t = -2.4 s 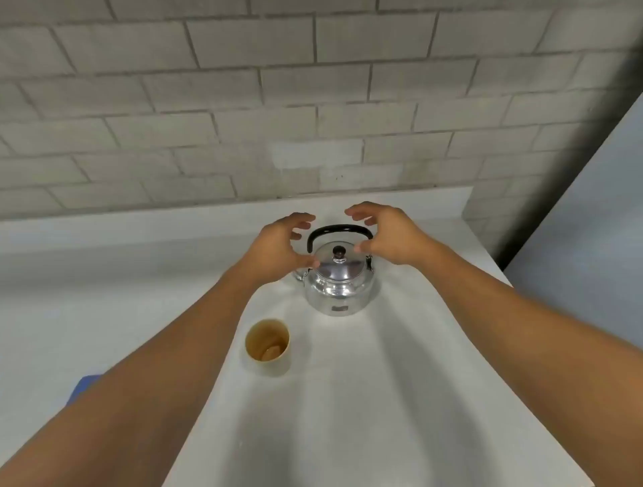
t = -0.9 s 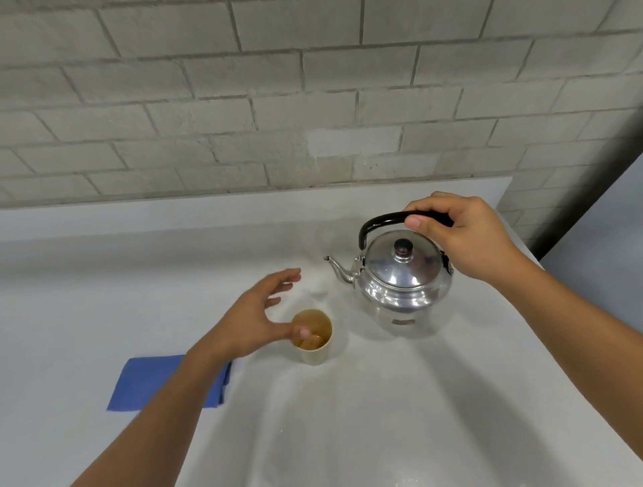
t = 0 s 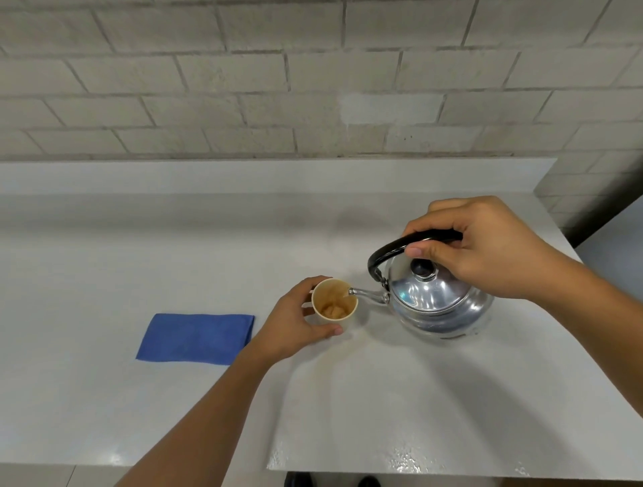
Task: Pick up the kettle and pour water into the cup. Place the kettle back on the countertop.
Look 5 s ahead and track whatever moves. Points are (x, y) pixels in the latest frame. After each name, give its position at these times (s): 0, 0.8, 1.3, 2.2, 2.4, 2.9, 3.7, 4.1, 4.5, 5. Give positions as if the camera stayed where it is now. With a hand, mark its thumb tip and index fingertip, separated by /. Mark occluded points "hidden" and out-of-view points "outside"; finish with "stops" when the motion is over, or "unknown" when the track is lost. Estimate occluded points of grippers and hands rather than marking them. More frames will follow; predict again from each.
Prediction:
silver kettle with black handle: (436, 292) (452, 291) (456, 279) (457, 276) (458, 277) (445, 289) (441, 265) (419, 247) (413, 250) (409, 250)
left hand: (343, 329)/(333, 282) (343, 329)/(334, 282) (344, 328)/(335, 281) (344, 328)/(335, 280) (344, 329)/(335, 281) (344, 330)/(334, 281) (362, 246)/(347, 202) (398, 219)/(400, 196) (394, 218)/(396, 204) (392, 214)/(395, 203)
right hand: (410, 250)/(401, 244) (402, 249)/(397, 246) (398, 243)/(393, 242) (386, 242)/(384, 241) (388, 242)/(386, 241) (417, 244)/(411, 240) (446, 211)/(443, 205) (429, 197)/(425, 190) (427, 204)/(423, 198) (425, 202)/(421, 196)

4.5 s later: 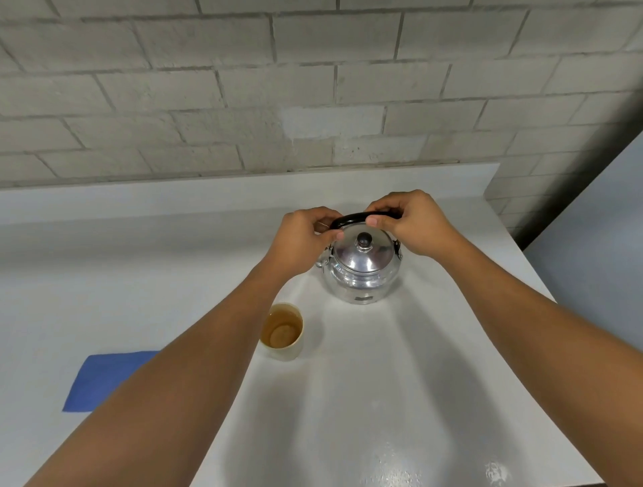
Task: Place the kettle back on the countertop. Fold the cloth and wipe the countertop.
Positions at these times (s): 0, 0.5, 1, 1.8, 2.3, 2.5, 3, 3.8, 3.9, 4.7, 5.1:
blue cloth: (106, 378) (106, 378) (106, 378) (106, 378) (46, 418) (30, 433) outside (314, 473) (322, 473) (361, 417) (315, 418)
left hand: (339, 235)/(341, 220) (338, 230)/(340, 218) (286, 251)/(287, 217) (115, 376)/(129, 344) (109, 374)/(123, 357) (102, 381)/(106, 382) (119, 393)/(125, 389) (307, 461)/(308, 434) (310, 461)/(312, 440) (218, 433)/(223, 382) (226, 460)/(222, 382)
right hand: (370, 219)/(365, 213) (368, 217)/(365, 211) (316, 228)/(311, 201) (170, 362)/(175, 332) (173, 367)/(182, 356) (172, 373)/(179, 372) (191, 382)/(182, 378) (383, 407)/(365, 404) (386, 407)/(371, 404) (373, 392)/(397, 354) (327, 398)/(333, 356)

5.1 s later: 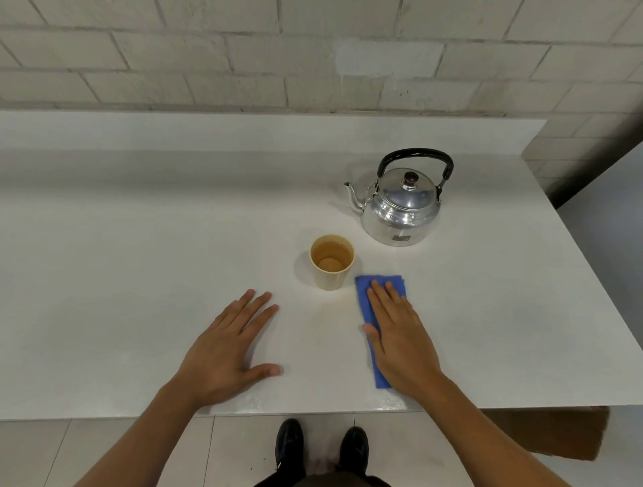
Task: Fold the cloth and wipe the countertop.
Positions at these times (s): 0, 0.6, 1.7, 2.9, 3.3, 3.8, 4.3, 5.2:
blue cloth: (381, 321) (378, 316) (370, 353) (268, 363) (302, 334) (296, 354) (250, 348) (304, 364)
left hand: (282, 363)/(274, 301) (280, 368)/(270, 301) (260, 370)/(251, 307) (227, 370)/(219, 310) (228, 369)/(218, 310) (226, 370)/(217, 309) (228, 375)/(207, 303) (263, 341)/(261, 316)
right hand: (369, 322)/(375, 287) (369, 316)/(373, 285) (366, 355)/(362, 321) (264, 376)/(255, 340) (294, 335)/(294, 301) (291, 355)/(282, 324) (244, 358)/(235, 323) (335, 381)/(340, 354)

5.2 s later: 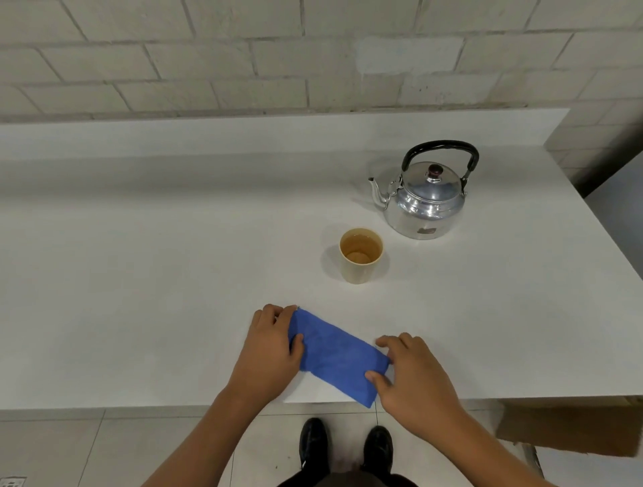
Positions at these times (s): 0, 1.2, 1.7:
blue cloth: (337, 355) (230, 286) (231, 287)
left hand: (295, 333)/(292, 310) (192, 280)/(186, 272) (196, 287)/(187, 268)
right hand: (368, 371)/(372, 345) (271, 280)/(268, 258) (268, 283)/(269, 273)

